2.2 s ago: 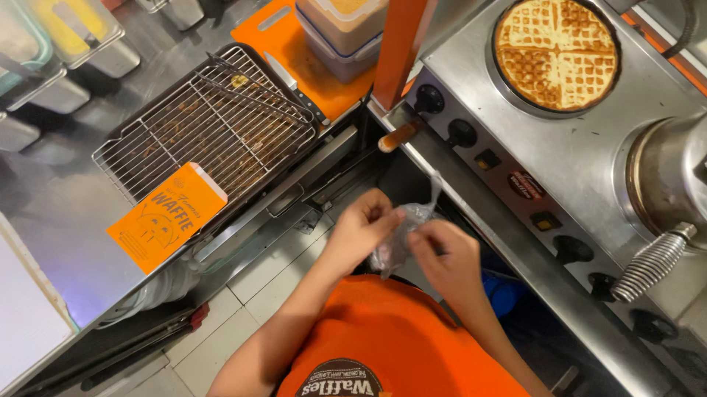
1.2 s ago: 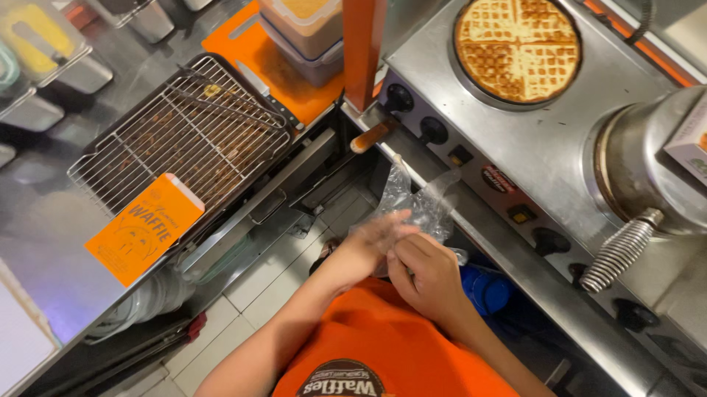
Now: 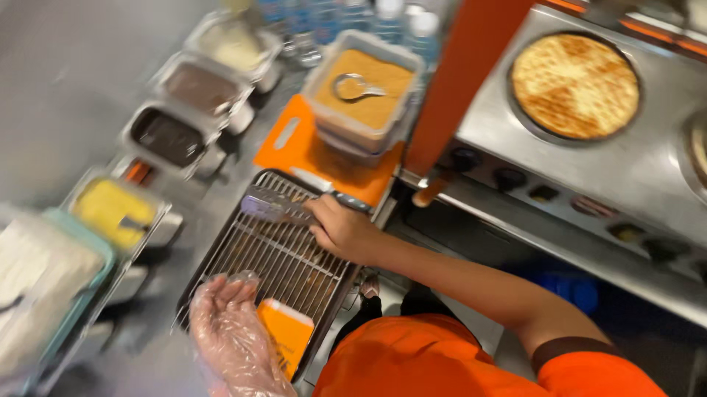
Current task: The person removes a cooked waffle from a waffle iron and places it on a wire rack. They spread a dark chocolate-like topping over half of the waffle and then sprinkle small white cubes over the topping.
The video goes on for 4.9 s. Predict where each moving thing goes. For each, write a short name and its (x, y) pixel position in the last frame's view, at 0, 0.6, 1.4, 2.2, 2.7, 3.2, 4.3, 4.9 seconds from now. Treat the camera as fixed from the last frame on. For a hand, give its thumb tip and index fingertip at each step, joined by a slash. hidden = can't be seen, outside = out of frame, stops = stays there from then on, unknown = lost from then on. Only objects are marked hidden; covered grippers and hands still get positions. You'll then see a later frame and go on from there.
round cooked waffle: (574, 86) (574, 86) (620, 34) (609, 14) (600, 26) (582, 27) (325, 247) (335, 264)
slotted metal tongs: (289, 210) outside outside outside outside outside (438, 259) (397, 249)
left hand: (200, 294)/(218, 278) (537, 130)/(541, 135) (678, 54)/(686, 29) outside outside (492, 79)/(555, 79) (379, 282)/(354, 241) (336, 239)/(334, 230)
right hand: (315, 232)/(307, 210) outside outside outside/(704, 3) (677, 16)/outside outside (437, 261)/(432, 251) (415, 260)/(411, 236)

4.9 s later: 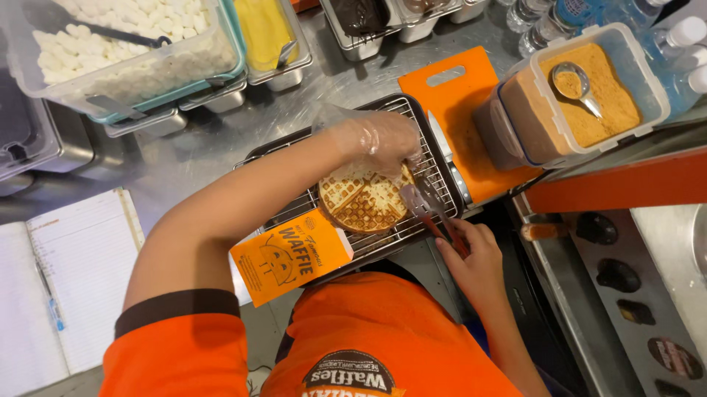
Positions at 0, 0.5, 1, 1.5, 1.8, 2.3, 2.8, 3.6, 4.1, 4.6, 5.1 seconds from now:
round cooked waffle: (366, 192) (415, 111) (317, 260) (320, 246) (473, 99) (444, 112) (338, 202) (389, 145) (388, 154) (396, 152) (411, 146)
slotted metal tongs: (435, 221) (446, 126) (363, 233) (365, 228) (465, 130) (460, 134) (386, 212) (411, 166) (412, 178) (416, 174) (432, 167)
orange paper waffle bag: (291, 254) (291, 254) (263, 269) (207, 244) (220, 245) (202, 286) stops
left hand: (393, 172)/(397, 164) (356, 164)/(351, 131) (261, 247)/(244, 245) (184, 248)/(167, 259) (204, 252)/(191, 274) (185, 233)/(185, 236) (305, 181)/(308, 171) (229, 206)/(233, 190) (215, 222)/(222, 216) (240, 221)/(241, 215) (245, 224)/(246, 216)
right hand: (440, 241)/(452, 221) (460, 152)/(466, 144) (380, 246)/(375, 231) (377, 243)/(381, 229) (476, 156)/(488, 157) (475, 160)/(479, 150) (398, 229)/(403, 211) (424, 186)/(430, 180) (420, 197)/(427, 189) (422, 192)/(433, 184) (440, 189)/(451, 183)

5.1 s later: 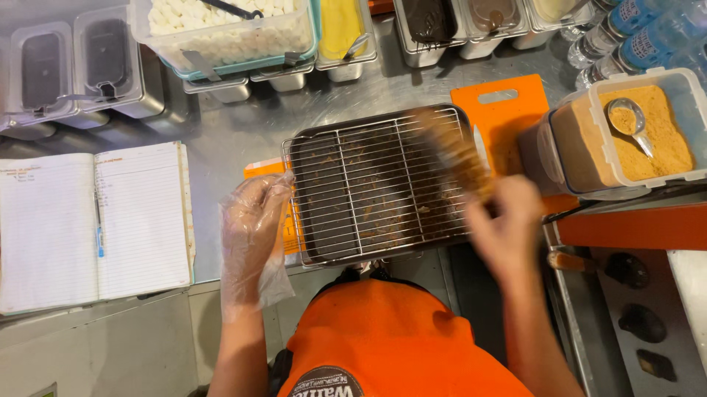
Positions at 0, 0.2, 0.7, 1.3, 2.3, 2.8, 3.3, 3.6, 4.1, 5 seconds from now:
round cooked waffle: (451, 152) (396, 201) (405, 184) (503, 115) (373, 197) (479, 122) (361, 188) (364, 191) stops
slotted metal tongs: (466, 176) (436, 198) (439, 186) (496, 156) (414, 221) (479, 153) (457, 198) (406, 258) (427, 251) (463, 235)
left hand: (286, 188)/(287, 181) (288, 182)/(294, 172) (289, 185)/(294, 175) (279, 193)/(282, 185) (348, 186)/(352, 179) (315, 168)/(311, 145) (332, 175)/(332, 181) (359, 185)/(339, 158) (386, 186)/(370, 146) (393, 207)/(393, 158)
right hand: (469, 198)/(481, 195) (448, 216)/(462, 213) (450, 201)/(470, 199) (492, 169)/(508, 166) (425, 235)/(426, 212) (484, 173)/(494, 168) (459, 217)/(470, 200) (415, 276)/(415, 255) (440, 263)/(441, 248) (470, 250)/(471, 236)

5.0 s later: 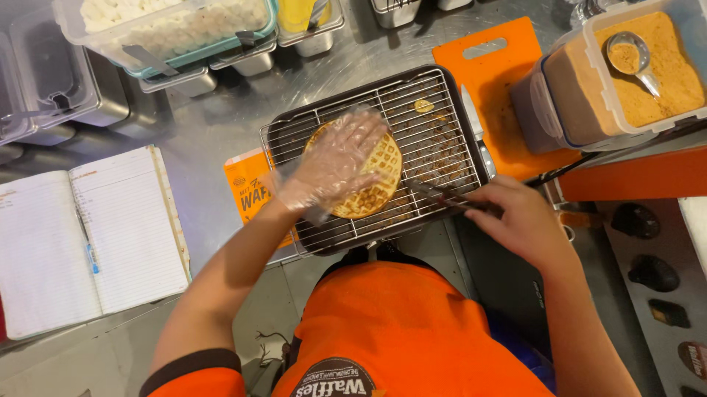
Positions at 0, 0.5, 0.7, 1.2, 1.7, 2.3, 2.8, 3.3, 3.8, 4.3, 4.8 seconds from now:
round cooked waffle: (352, 168) (340, 170) (337, 174) (336, 176) (336, 176) (336, 176) (336, 176) (336, 176) (337, 180) (369, 172) (443, 87)
slotted metal tongs: (458, 201) (467, 206) (416, 219) (423, 180) (420, 193) (396, 160) (406, 190) (417, 197) (419, 206) (432, 164) (464, 125)
left hand: (382, 181)/(377, 127) (371, 195)/(388, 146) (383, 164)/(375, 115) (354, 152)/(344, 112) (354, 151)/(345, 113) (354, 150)/(345, 114) (355, 149)/(345, 112) (353, 150)/(351, 121) (340, 156)/(324, 120) (367, 152)/(372, 142) (251, 118)/(254, 105)
right hand: (467, 215)/(468, 200) (456, 217)/(453, 197) (428, 228)/(425, 210) (432, 191)/(436, 178) (427, 207)/(436, 199) (403, 176)/(411, 168) (411, 209)/(422, 199) (418, 216)/(428, 208) (424, 227)/(432, 216) (450, 185)/(448, 153) (479, 137)/(484, 130)

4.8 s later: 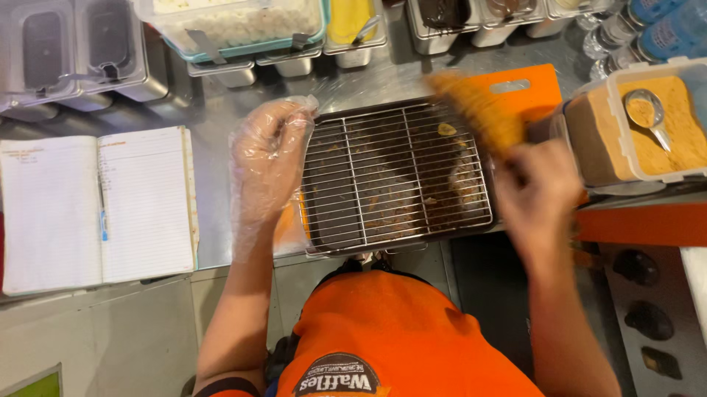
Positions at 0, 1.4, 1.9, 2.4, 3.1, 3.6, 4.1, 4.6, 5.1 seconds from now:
round cooked waffle: (477, 112) (400, 152) (401, 197) (437, 171) (404, 175) (406, 169) (385, 176) (380, 177) (371, 181)
slotted metal tongs: (492, 149) (436, 198) (425, 225) (462, 200) (443, 223) (447, 214) (432, 207) (508, 156) (543, 119)
left hand: (306, 111)/(311, 101) (367, 155)/(363, 138) (410, 201)/(403, 177) (305, 128)/(335, 119) (358, 172)/(364, 159) (342, 173)/(362, 157) (335, 166)/(378, 151) (362, 163)/(387, 157) (341, 200)/(358, 191)
right hand: (504, 162)/(509, 155) (437, 209)/(439, 199) (429, 227)/(430, 205) (476, 200)/(477, 184) (471, 221)/(467, 205) (460, 220)/(457, 210) (427, 221)/(434, 208) (474, 194)/(489, 186) (506, 162)/(536, 141)

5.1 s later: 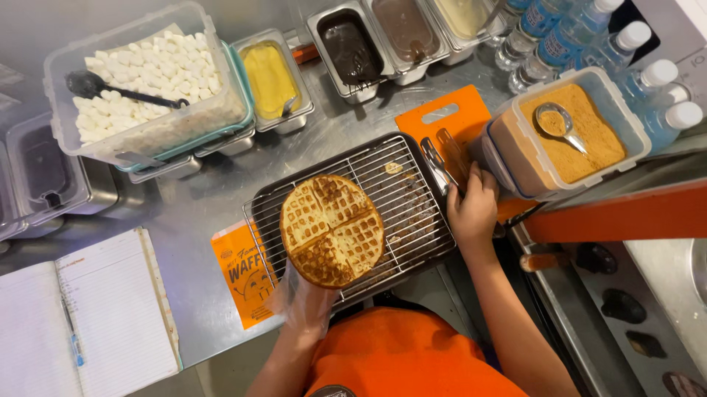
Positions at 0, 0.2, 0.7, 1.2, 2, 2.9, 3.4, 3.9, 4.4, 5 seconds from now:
round cooked waffle: (333, 230) (328, 230) (323, 199) (354, 133) (353, 166) (355, 235) stops
slotted metal tongs: (452, 171) (440, 148) (461, 198) stops
chocolate-coated spreading spatula: hidden hidden hidden (376, 51) (400, 165) (410, 254) (402, 258) (395, 265) (382, 282) (405, 235)
left hand: (305, 260)/(322, 245) (305, 243)/(319, 224) (308, 215)/(312, 188) (308, 127)/(349, 119) (309, 141)/(343, 131) (345, 209)/(336, 180) (344, 213)/(343, 185) (345, 212)/(343, 185) unknown
right hand: (452, 185)/(472, 161) (430, 154)/(447, 120) (384, 67)/(383, 68) (399, 48)/(398, 49) (436, 197)/(427, 176) (436, 282)/(429, 262) (433, 274)/(418, 256) (426, 285)/(418, 266) (415, 302)/(401, 286) (435, 260)/(421, 242)

